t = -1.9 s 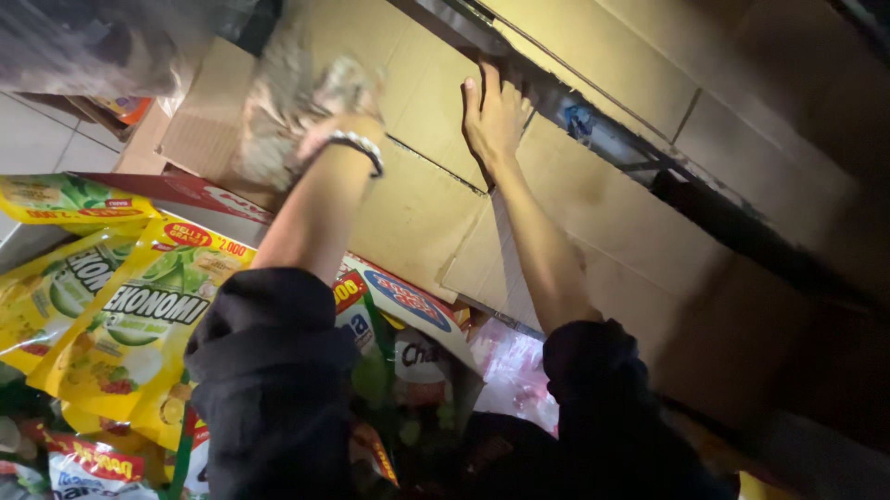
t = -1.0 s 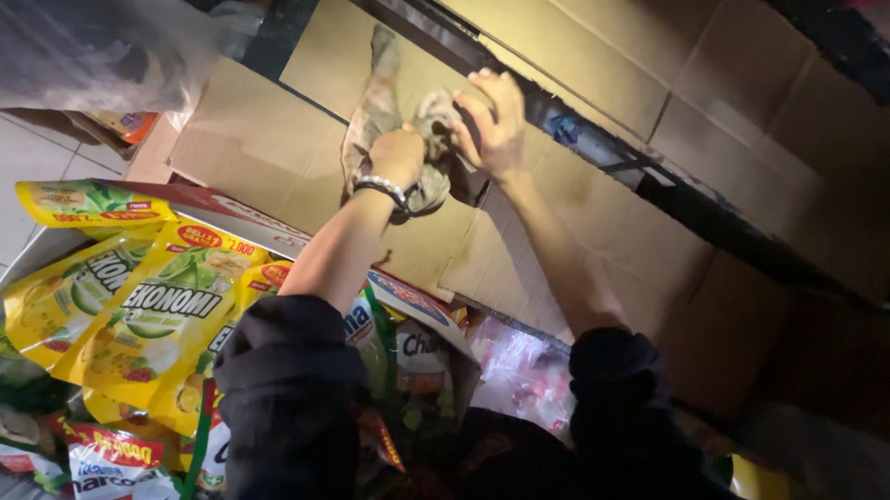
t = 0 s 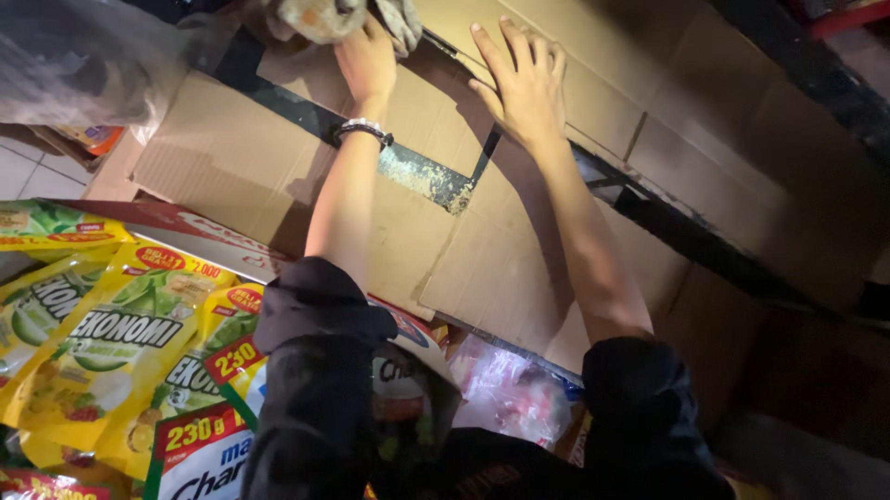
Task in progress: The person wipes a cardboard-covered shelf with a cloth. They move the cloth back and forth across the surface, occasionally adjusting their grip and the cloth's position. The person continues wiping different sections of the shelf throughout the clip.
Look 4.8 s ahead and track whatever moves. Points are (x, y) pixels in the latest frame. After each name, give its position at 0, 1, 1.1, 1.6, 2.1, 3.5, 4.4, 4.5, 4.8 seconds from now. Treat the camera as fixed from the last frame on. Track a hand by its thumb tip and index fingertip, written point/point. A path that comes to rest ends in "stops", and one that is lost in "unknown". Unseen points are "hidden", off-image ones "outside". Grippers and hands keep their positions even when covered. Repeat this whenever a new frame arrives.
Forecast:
checkered beige cloth: (341, 17) (358, 21) (347, 23) (345, 28) (333, 33) (328, 35) (338, 13) (343, 10) (336, 14)
small rectangular cardboard sheet: (389, 106) (389, 106) (389, 106) (383, 102) (369, 107) stops
left hand: (367, 13)/(367, 8) (394, 11)/(378, 9) (385, 5)/(376, 9) (394, 5)/(385, 2) outside/(375, 0) (396, 8)/(370, 2) outside/(381, 2) (379, 3)/(380, 7) outside/(355, 3)
right hand: (471, 86)/(477, 27) (471, 87)/(479, 27) (472, 85)/(481, 28) (426, 129)/(452, 73) (408, 147)/(440, 57) (426, 453)/(415, 446) (465, 87)/(464, 14) stops

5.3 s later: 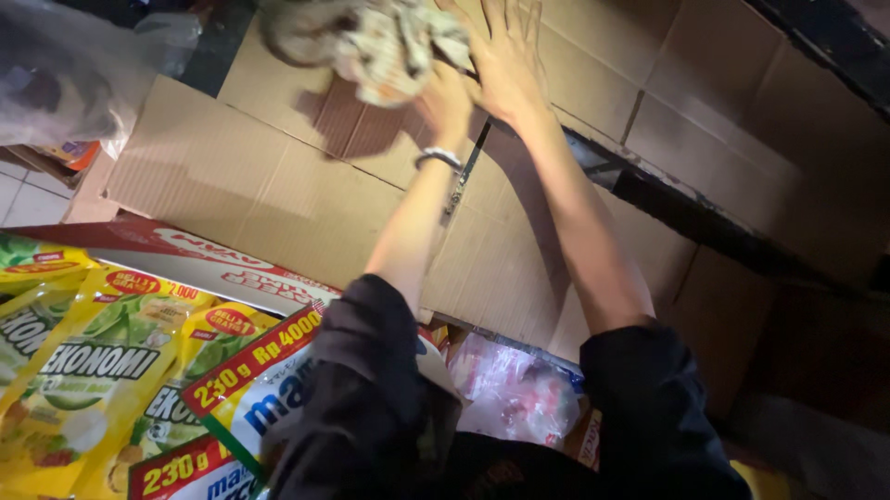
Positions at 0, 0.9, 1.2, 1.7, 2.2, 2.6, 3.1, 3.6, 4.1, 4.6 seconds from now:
checkered beige cloth: (378, 42) (349, 20) (398, 31) (377, 11) (346, 8) (277, 7) (351, 23) (417, 26) (420, 28) (470, 58)
left hand: (429, 52)/(411, 31) (391, 15)/(364, 6) (441, 42)/(389, 30) (416, 13)/(347, 3) (390, 3)/outside outside (396, 13)/(378, 9) (473, 52)/(384, 26) (479, 53)/(378, 20) (511, 72)/(432, 49)
right hand: (451, 70)/outside (449, 74)/outside (452, 67)/outside (460, 76)/outside (452, 77)/outside (448, 74)/outside (446, 76)/outside (444, 74)/outside (514, 141)/(541, 57) (540, 137)/(555, 70)

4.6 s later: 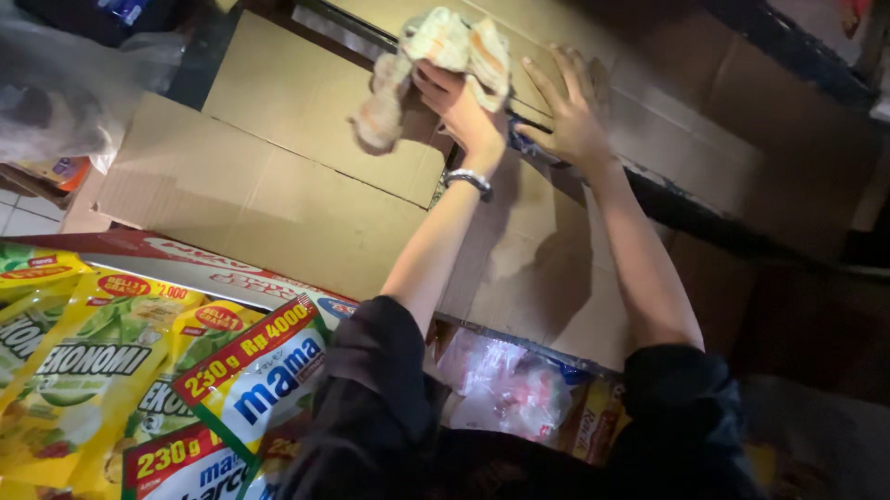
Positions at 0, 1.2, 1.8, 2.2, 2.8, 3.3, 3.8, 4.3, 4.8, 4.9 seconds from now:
checkered beige cloth: (445, 58) (358, 22) (485, 30) (485, 52) (474, 18) (554, 96) (489, 56) (560, 109) (555, 90) (539, 79)
left hand: (485, 70)/(409, 51) (418, 36)/(334, 19) (481, 68)/(435, 25) (438, 45)/outside (429, 50)/outside (429, 42)/outside (440, 47)/outside (445, 49)/outside (442, 48)/outside (441, 48)/outside
right hand: (517, 130)/(526, 65) (454, 121)/(500, 1) (476, 94)/(486, 45) (529, 37)/(572, 20) (425, 64)/outside (535, 134)/(548, 75) (457, 97)/(468, 27) (541, 142)/(553, 87) (536, 107)/(547, 63) (518, 90)/(530, 45)

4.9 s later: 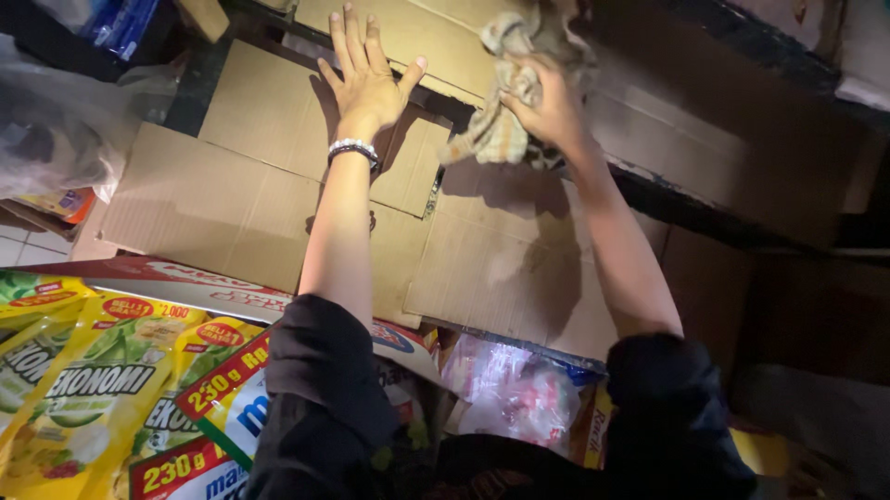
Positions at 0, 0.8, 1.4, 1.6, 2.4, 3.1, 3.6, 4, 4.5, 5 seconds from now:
checkered beige cloth: (521, 86) (425, 46) (548, 101) (542, 97) (477, 74) (599, 129) (500, 79) (524, 99) (662, 156) (647, 142)
left hand: (425, 62)/(369, 15) (397, 51)/(375, 11) (403, 50)/(376, 18) (420, 58)/(372, 17) (426, 61)/(369, 19) (434, 60)/(374, 17) (430, 62)/(370, 15) (429, 61)/(370, 18) (433, 59)/(374, 17) (434, 56)/(374, 13)
right hand: (502, 98)/(510, 54) (409, 16)/outside (557, 99)/(577, 82) (543, 109)/(560, 87) (480, 59)/(495, 33) (604, 141)/(617, 117) (493, 87)/(504, 54) (545, 93)/(570, 64) (665, 170)/(690, 150) (635, 160)/(660, 140)

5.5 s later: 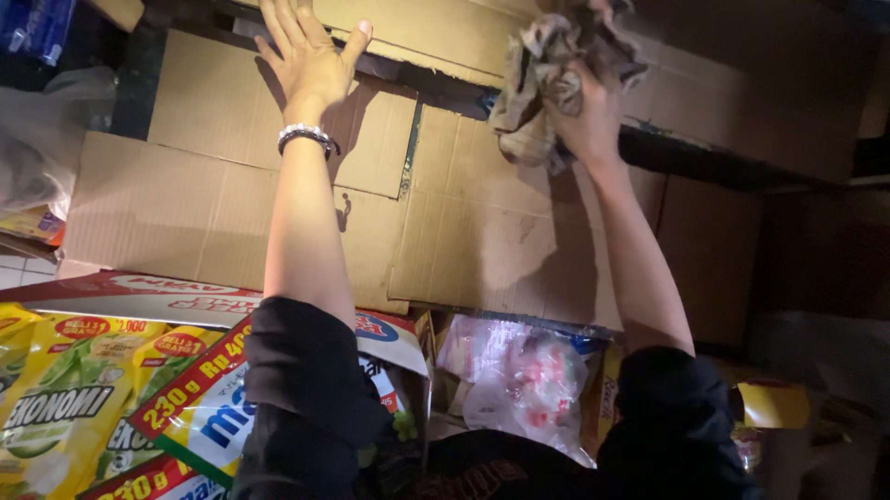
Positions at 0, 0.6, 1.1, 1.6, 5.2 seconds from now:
checkered beige cloth: (563, 76) (609, 91) (612, 91) (605, 90) (567, 42)
left hand: (368, 29)/outside (364, 30)/outside (437, 43)/(418, 11) (507, 25)/(496, 17) (515, 22)/(508, 17)
right hand: (548, 100)/(568, 66) (608, 101)/(631, 79) (604, 87)/(634, 57) (603, 82)/(633, 50) (606, 9)/outside

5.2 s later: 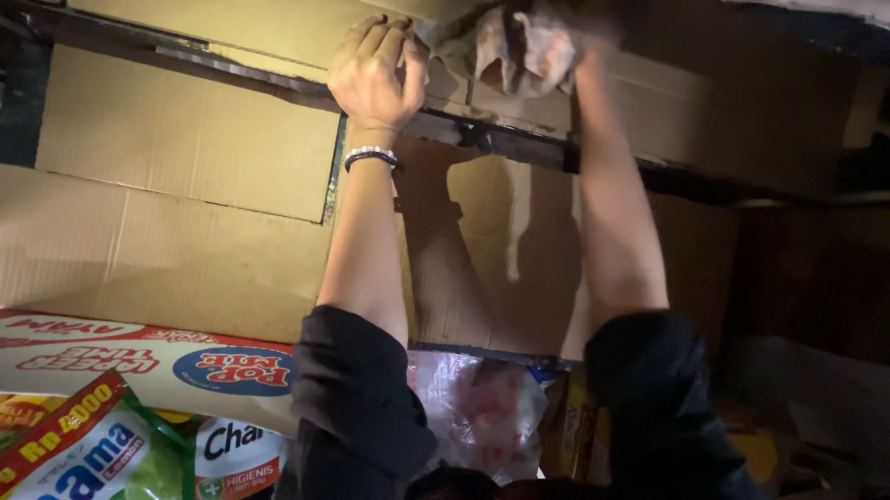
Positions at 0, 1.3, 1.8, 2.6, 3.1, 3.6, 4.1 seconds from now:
checkered beige cloth: (515, 44) (495, 41) (561, 80) hidden hidden (620, 97) (615, 108)
left hand: (410, 36)/(405, 30) (418, 43)/(410, 28) (416, 40)/(410, 35) (405, 47)/(402, 41) (407, 46)/(403, 27) (407, 48)/(403, 31) (404, 53)/(404, 26)
right hand: (553, 8)/outside (529, 9)/outside (565, 66)/(626, 39) unknown

